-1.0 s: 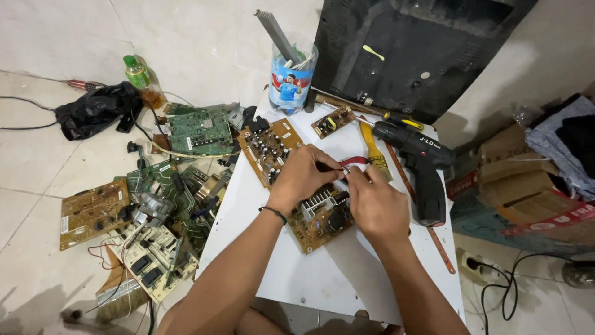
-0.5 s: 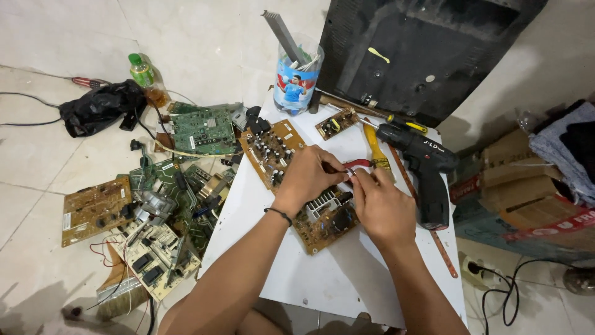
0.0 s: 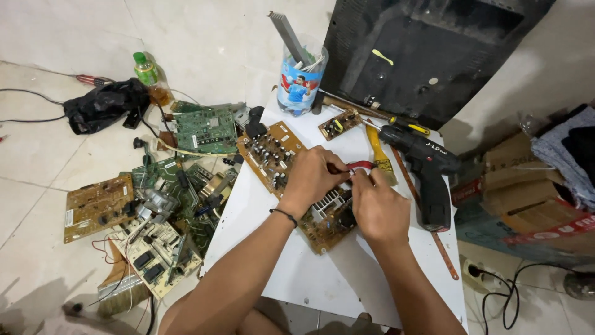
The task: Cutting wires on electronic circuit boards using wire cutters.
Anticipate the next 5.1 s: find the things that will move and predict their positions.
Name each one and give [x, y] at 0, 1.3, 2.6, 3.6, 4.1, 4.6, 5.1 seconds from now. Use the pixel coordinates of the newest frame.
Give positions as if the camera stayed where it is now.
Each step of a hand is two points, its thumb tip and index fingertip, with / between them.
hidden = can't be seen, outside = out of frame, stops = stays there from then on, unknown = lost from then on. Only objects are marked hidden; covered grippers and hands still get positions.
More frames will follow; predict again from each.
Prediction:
red utility knife: [368, 193] [370, 193] [388, 195] stops
left hand: [347, 175]/[345, 168] [345, 173]/[346, 169] [346, 173]/[352, 172] [348, 174]/[354, 169] [348, 174]/[355, 176] stops

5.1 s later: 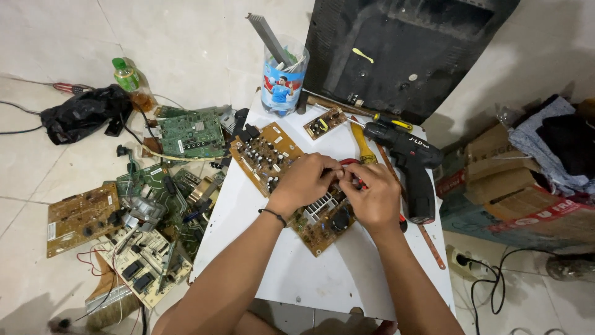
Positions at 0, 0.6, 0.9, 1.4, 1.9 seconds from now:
red utility knife: [371, 195] [371, 194] [384, 193] [381, 187] [386, 178]
left hand: [335, 172]/[344, 173] [336, 171]/[344, 170] [336, 170]/[342, 174] [336, 167]/[339, 173] [331, 169]/[333, 165]
right hand: [347, 172]/[346, 169] [345, 172]/[346, 167] [360, 172]/[357, 162] [359, 176]/[362, 169] [367, 169]/[371, 156]

